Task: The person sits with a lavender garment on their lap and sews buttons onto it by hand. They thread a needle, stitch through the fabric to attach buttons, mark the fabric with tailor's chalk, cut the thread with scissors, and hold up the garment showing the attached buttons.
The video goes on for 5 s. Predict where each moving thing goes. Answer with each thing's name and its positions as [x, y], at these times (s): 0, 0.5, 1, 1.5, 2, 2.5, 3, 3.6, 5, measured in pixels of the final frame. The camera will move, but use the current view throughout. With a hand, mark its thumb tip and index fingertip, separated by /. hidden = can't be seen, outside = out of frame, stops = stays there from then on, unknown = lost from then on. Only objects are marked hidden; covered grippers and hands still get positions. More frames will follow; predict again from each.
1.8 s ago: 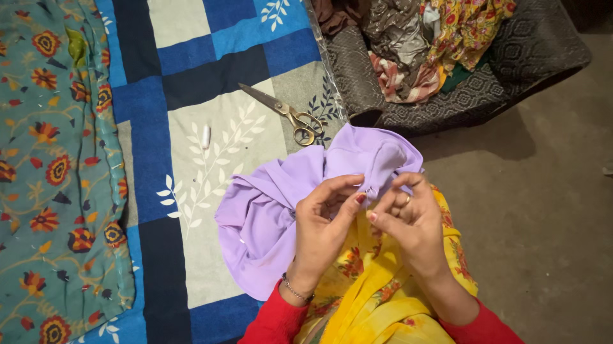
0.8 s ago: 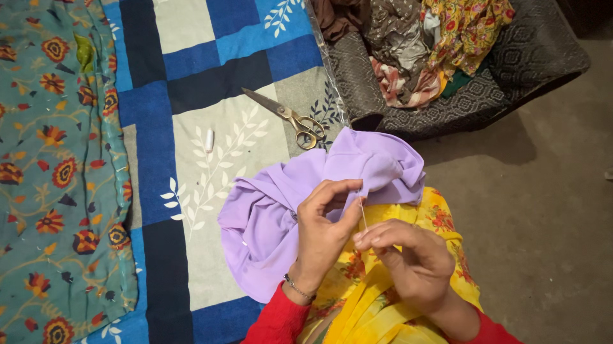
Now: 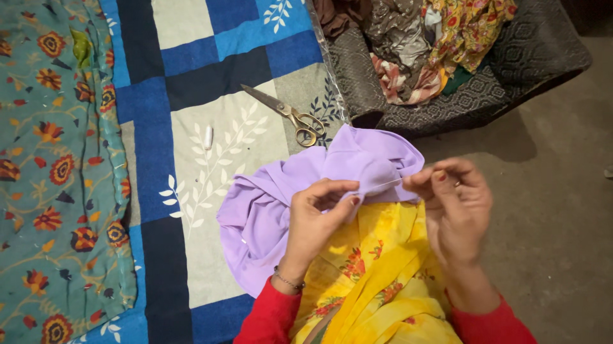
sewing needle with thread: [401, 180] [341, 238] [369, 189] [369, 190] [374, 192] [369, 192] [371, 195] [369, 188] [359, 208]
left hand: [354, 200]/[356, 188] [352, 194]/[353, 182] [350, 191]/[350, 173] [355, 195]/[357, 179] [358, 196]/[361, 184] [351, 193]/[358, 183] [357, 198]/[363, 187] [358, 196]/[361, 183] [351, 190]/[352, 182]
right hand: [440, 175]/[440, 168] [354, 258]/[343, 251] [386, 201]/[380, 192] [383, 199]/[379, 185] [380, 198]/[380, 194] [383, 199]/[379, 192] [381, 199]/[384, 192] [377, 193]/[378, 174] [373, 201]/[384, 178]

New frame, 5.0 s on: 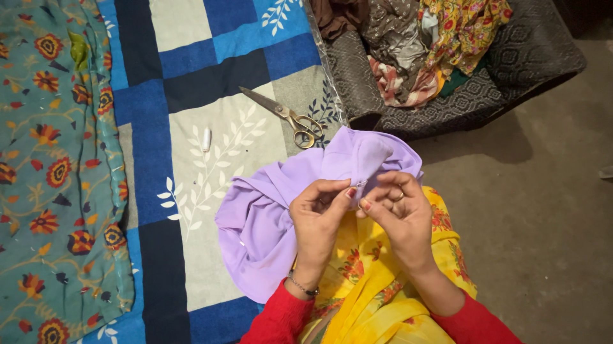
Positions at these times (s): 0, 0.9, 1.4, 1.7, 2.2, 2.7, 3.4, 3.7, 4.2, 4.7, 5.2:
lavender buttoned garment: [302, 185] [301, 187] [301, 186] [297, 185] [296, 184] [292, 187] [283, 187] [284, 186] [306, 190] [305, 196] [313, 193]
sewing needle with thread: [355, 210] [367, 203] [355, 231] [343, 234] [346, 229] [345, 228] [364, 198] hidden hidden hidden hidden
left hand: [348, 192]/[348, 184] [348, 194]/[354, 182] [351, 197]/[351, 186] [338, 195]/[339, 183] [337, 193]/[342, 183] [333, 190]/[339, 180] [339, 184]/[339, 168] [339, 193]/[345, 181] [247, 197]/[247, 188] [234, 195]/[225, 193] [258, 198]/[254, 196]
right hand: [370, 203]/[380, 180] [393, 207]/[388, 203] [363, 254]/[355, 252] [356, 249]/[344, 248] [360, 247]/[347, 244] [361, 246]/[346, 242] [377, 201]/[377, 174] [381, 190]/[376, 178] [405, 194]/[400, 183] [416, 204]/[413, 195] [425, 202]/[423, 194]

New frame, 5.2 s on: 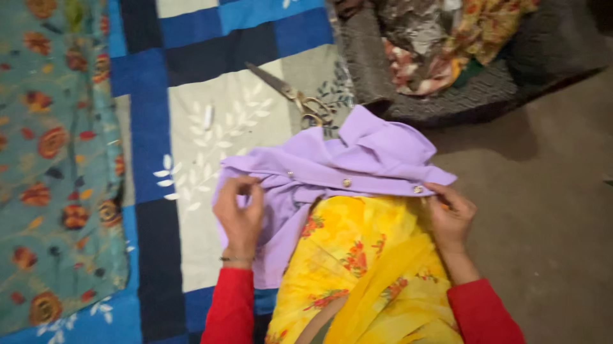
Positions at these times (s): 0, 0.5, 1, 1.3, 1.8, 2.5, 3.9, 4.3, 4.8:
brass-handled scissors: [292, 95] [292, 95] [292, 95] [292, 95] [314, 73] [369, 228] [367, 223] [340, 101] [291, 79]
left hand: [259, 182]/[255, 180] [372, 171]/[377, 162] [314, 164]/[315, 154] [301, 163]/[308, 157] [281, 166]/[296, 166] [268, 155]/[282, 153] [276, 160]/[291, 159] [257, 165]/[269, 161] [236, 165]/[245, 152]
right hand: [432, 192]/[431, 184] [418, 164]/[414, 151] [321, 201]/[316, 192] [310, 101]/[311, 96] [324, 103]/[321, 97] [421, 234]/[388, 270] [386, 243]/[391, 260] [350, 125]/[368, 128] [290, 143]/[286, 137]

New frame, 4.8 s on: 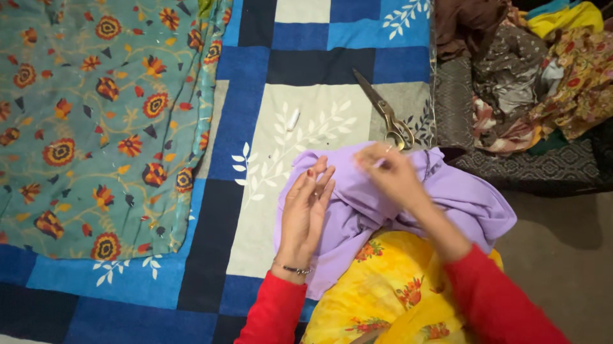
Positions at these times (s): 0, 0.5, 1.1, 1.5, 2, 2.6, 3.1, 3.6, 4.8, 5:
small white thread spool: [293, 119] [293, 119] [322, 115] [370, 134] [388, 150] [400, 160] [405, 162] [388, 181] [366, 192] [368, 182]
sewing needle with thread: hidden [344, 160] [366, 158] [386, 157] [397, 177] [406, 188] hidden hidden hidden hidden
left hand: [310, 175]/[320, 165] [328, 164]/[336, 162] [331, 116]/[330, 97] [368, 141]/[362, 102] [383, 158]/[379, 113] [392, 167]/[395, 121] [397, 171]/[398, 130] [379, 182]/[377, 166] [364, 191]/[362, 180] [367, 184]/[363, 175]
right hand: [362, 168]/[359, 161] [354, 165]/[347, 163] [381, 147]/[380, 141] [392, 164]/[391, 155] [399, 186]/[404, 163] [410, 194]/[412, 173] [418, 181]/[415, 168] [416, 160]/[403, 155] [385, 185]/[377, 189] [380, 180]/[375, 180]

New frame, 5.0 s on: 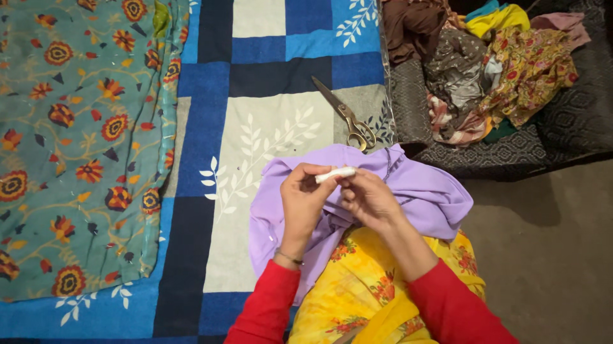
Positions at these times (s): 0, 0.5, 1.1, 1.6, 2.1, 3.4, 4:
lavender buttoned garment: [339, 203] [339, 203] [339, 203] [339, 203] [344, 199] [353, 183] [356, 192]
brass-handled scissors: [346, 114] [346, 114] [346, 114] [346, 114] [346, 114] [402, 82] [431, 250]
small white thread spool: [335, 175] [295, 154] [251, 130] stops
left hand: [335, 177]/[330, 168] [276, 157]/[277, 150] [326, 183]/[317, 156] [314, 183]/[296, 163] [298, 183]/[289, 164] [351, 197]/[357, 188] [364, 215]/[348, 190]
right hand: [349, 174]/[344, 175] [365, 153]/[359, 150] [366, 192]/[360, 186] [402, 176]/[397, 172] [409, 181]/[401, 186] [395, 103]/[394, 97] [457, 265]/[429, 287]

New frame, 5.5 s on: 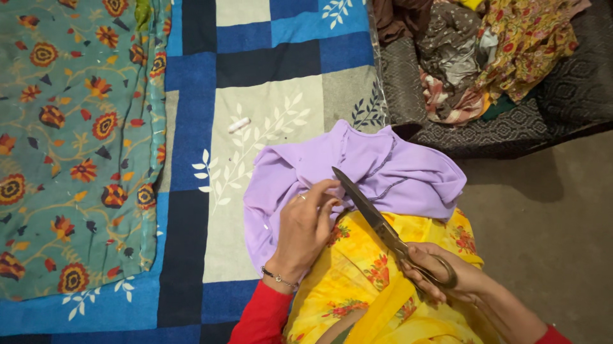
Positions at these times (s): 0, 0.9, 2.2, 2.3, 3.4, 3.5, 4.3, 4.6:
brass-handled scissors: [391, 237] [361, 90] [336, 80] stops
left hand: [332, 202]/[336, 184] [315, 164]/[298, 158] [331, 176]/[320, 184] [361, 186]/[376, 188] [412, 213]/[386, 197] [415, 212]/[389, 193] [415, 211]/[388, 196] [403, 201]/[402, 171]
right hand: [410, 245]/[416, 275] [362, 112]/[381, 110] [434, 162]/[431, 155] [427, 188]/[416, 179] [429, 209]/[423, 194] [433, 210]/[429, 195] [438, 209]/[433, 197] [422, 214]/[425, 193]

